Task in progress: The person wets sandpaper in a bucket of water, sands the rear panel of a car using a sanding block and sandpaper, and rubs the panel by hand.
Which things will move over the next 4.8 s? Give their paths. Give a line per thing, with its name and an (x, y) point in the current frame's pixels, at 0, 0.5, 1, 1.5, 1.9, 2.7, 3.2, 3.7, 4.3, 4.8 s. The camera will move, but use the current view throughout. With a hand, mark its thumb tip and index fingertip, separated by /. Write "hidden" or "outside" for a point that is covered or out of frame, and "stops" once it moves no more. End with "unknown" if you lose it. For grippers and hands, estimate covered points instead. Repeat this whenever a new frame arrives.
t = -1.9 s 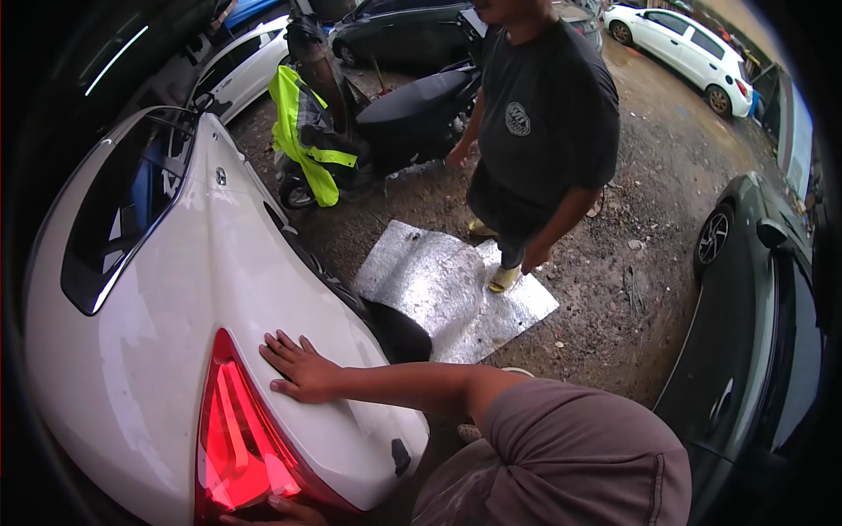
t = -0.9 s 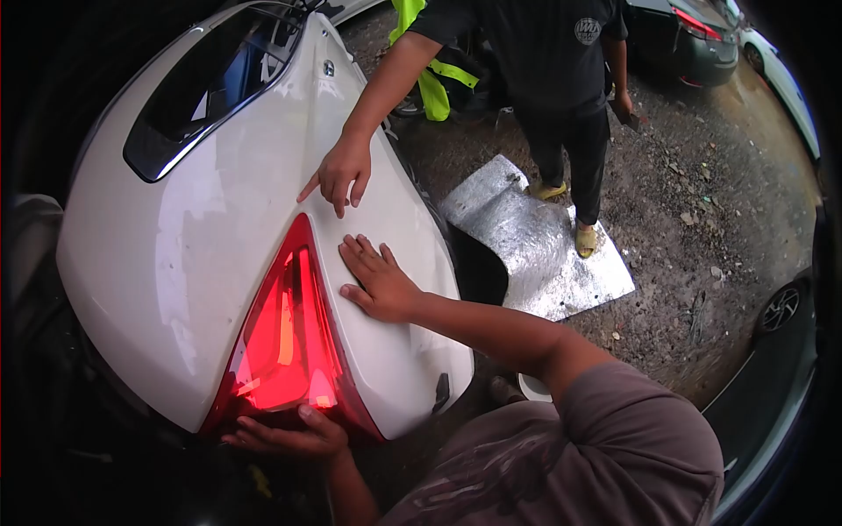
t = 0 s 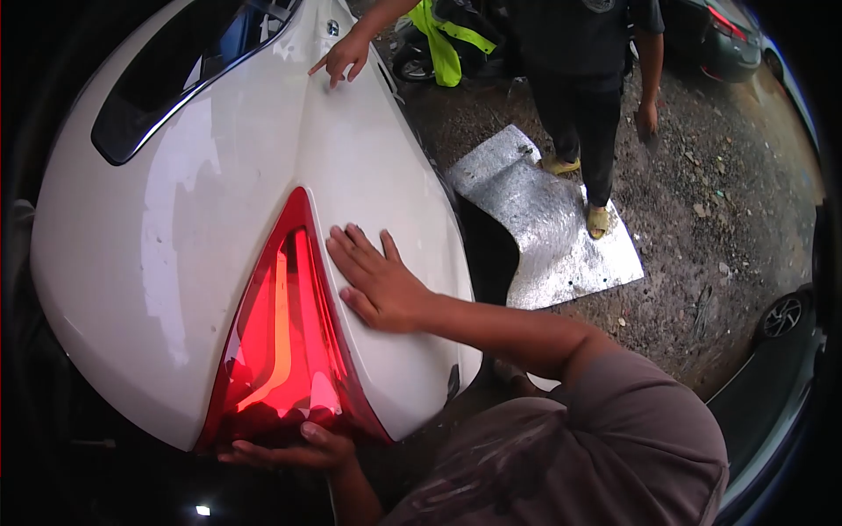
dark folded sandpaper: hidden (368, 289) (351, 301) (350, 308) (334, 184) (363, 266) (362, 222) (387, 244) (423, 327) (442, 357)
left hand: (302, 422)/(233, 439) (299, 424)/(231, 440) (300, 425)/(229, 440) (299, 425)/(230, 440) (299, 425)/(229, 440) (300, 431)/(234, 440) (306, 427)/(246, 437) (318, 428)/(260, 436) (314, 430)/(257, 440) (327, 423)/(268, 418)
right hand: (345, 291)/(334, 240) (361, 357)/(342, 300) (363, 359)/(349, 300) (363, 362)/(353, 301) (331, 218)/(339, 178) (367, 312)/(367, 255) (361, 264)/(367, 213) (387, 285)/(392, 234) (416, 365)/(423, 306) (431, 396)/(440, 342)

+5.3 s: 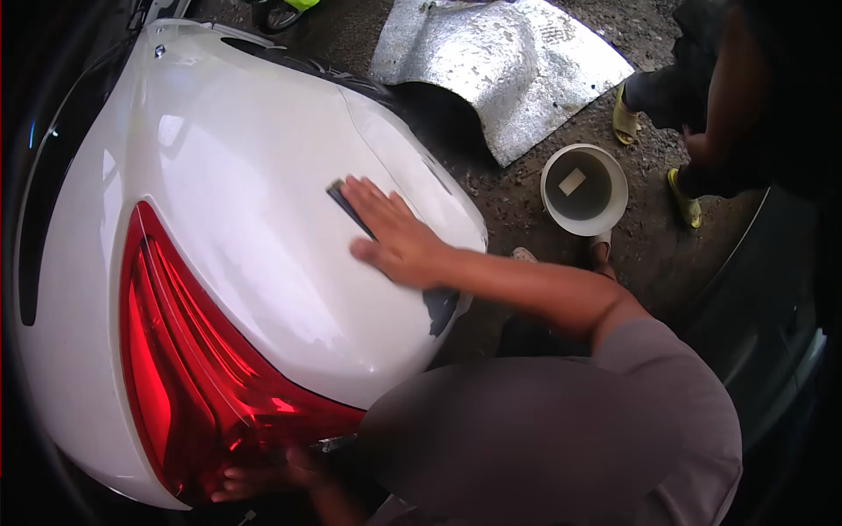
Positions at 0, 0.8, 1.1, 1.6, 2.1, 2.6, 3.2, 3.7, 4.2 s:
dark folded sandpaper: (347, 204) (331, 120) (296, 280) (315, 512) outside (377, 516) (438, 302) hidden hidden
left hand: (289, 444)/(230, 467) (286, 445)/(227, 460) (335, 506)/(263, 516) (283, 497)/(253, 468) (297, 511)/(298, 491) (318, 490)/(284, 476) (241, 462)/(215, 469) stops
right hand: (350, 248)/(351, 187) (354, 128)/(352, 139) (354, 294)/(342, 287) outside/(290, 522) outside outside/(297, 466) (353, 336)/(344, 252) (363, 290)/(364, 218) (409, 305)/(403, 239)

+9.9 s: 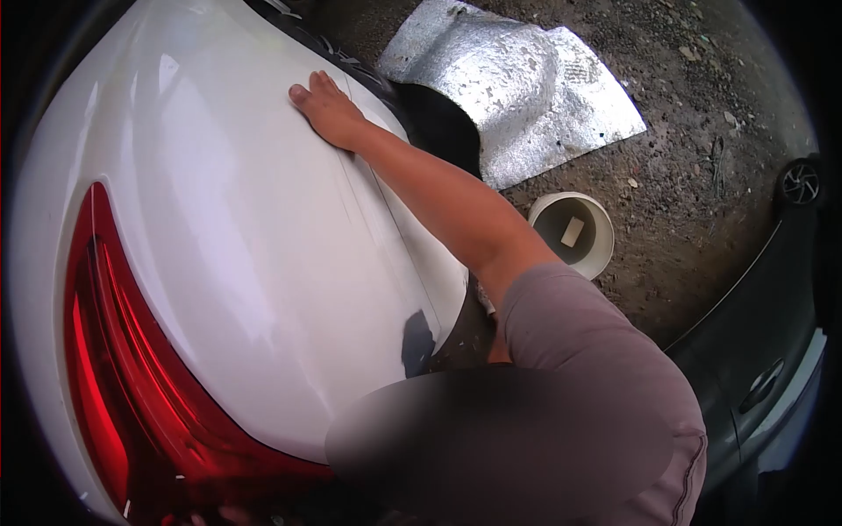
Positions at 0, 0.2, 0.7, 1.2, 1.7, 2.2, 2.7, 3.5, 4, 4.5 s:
dark folded sandpaper: hidden (398, 349) (355, 300) (303, 171) hidden hidden hidden (312, 375) (273, 191) (348, 318)
right hand: (293, 100)/(318, 81) (387, 383)/(377, 280) (341, 328)/(334, 221) (290, 199)/(306, 136) (267, 119)/(289, 99) (238, 74)/(261, 71) (229, 91)/(257, 64) (303, 413)/(274, 286) (244, 217)/(261, 129) (325, 347)/(327, 240)

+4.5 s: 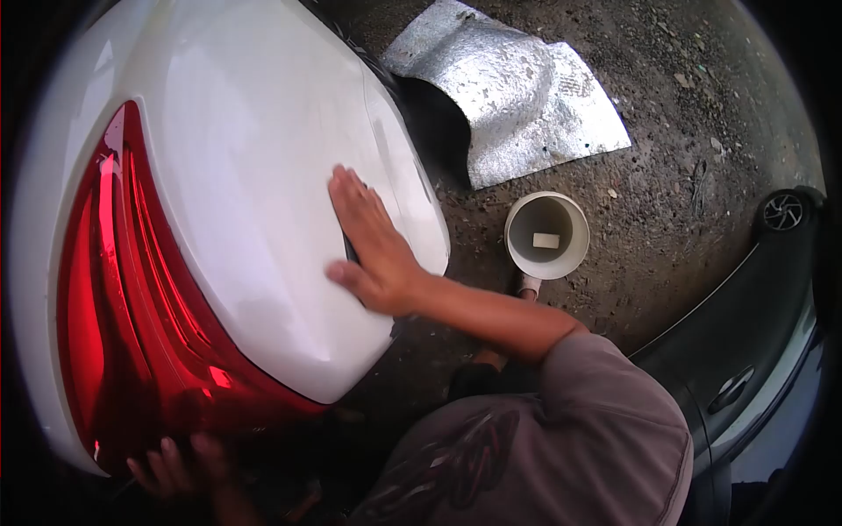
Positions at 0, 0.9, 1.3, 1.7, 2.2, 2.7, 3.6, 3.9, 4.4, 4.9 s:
dark folded sandpaper: (350, 247) (396, 323) (452, 344) (476, 419) (497, 429) (518, 349) (403, 295) (399, 293) (388, 346) (407, 294)
right hand: (326, 269)/(341, 178) (371, 357)/(402, 273) (464, 352)/(443, 317) (498, 425)/(489, 411) (528, 442)/(524, 409) (527, 337)/(505, 316) (415, 302)/(404, 268) (408, 300)/(399, 262) (399, 358)/(383, 311) (410, 301)/(399, 261)

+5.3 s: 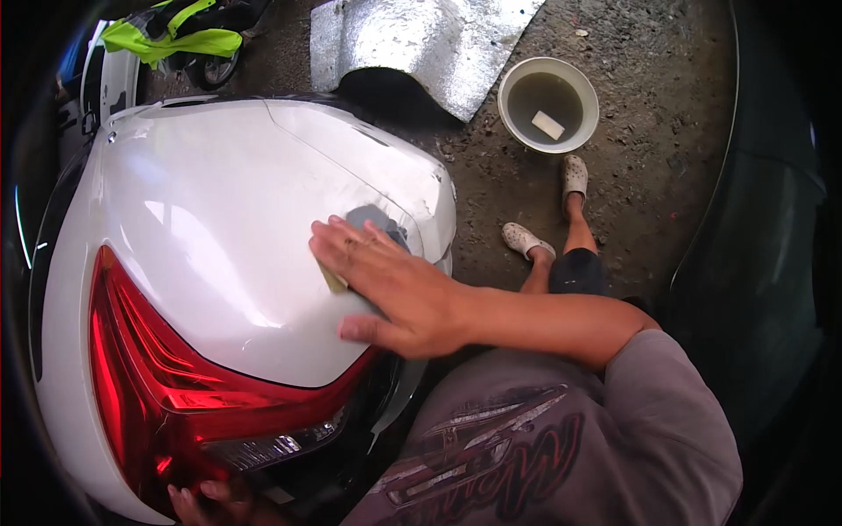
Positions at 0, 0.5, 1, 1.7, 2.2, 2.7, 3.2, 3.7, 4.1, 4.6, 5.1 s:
dark folded sandpaper: (339, 279) (361, 227) (355, 232) (367, 224) (324, 291) (347, 222) (302, 292) (299, 187) (305, 189) (341, 211) (380, 235)
right hand: (341, 326)/(318, 239) (344, 273)/(347, 198) (342, 269)/(346, 195) (353, 262)/(357, 192) (336, 375)/(304, 250) (327, 266)/(328, 192) (311, 346)/(277, 240) (284, 233)/(286, 174) (291, 225)/(297, 172) unknown

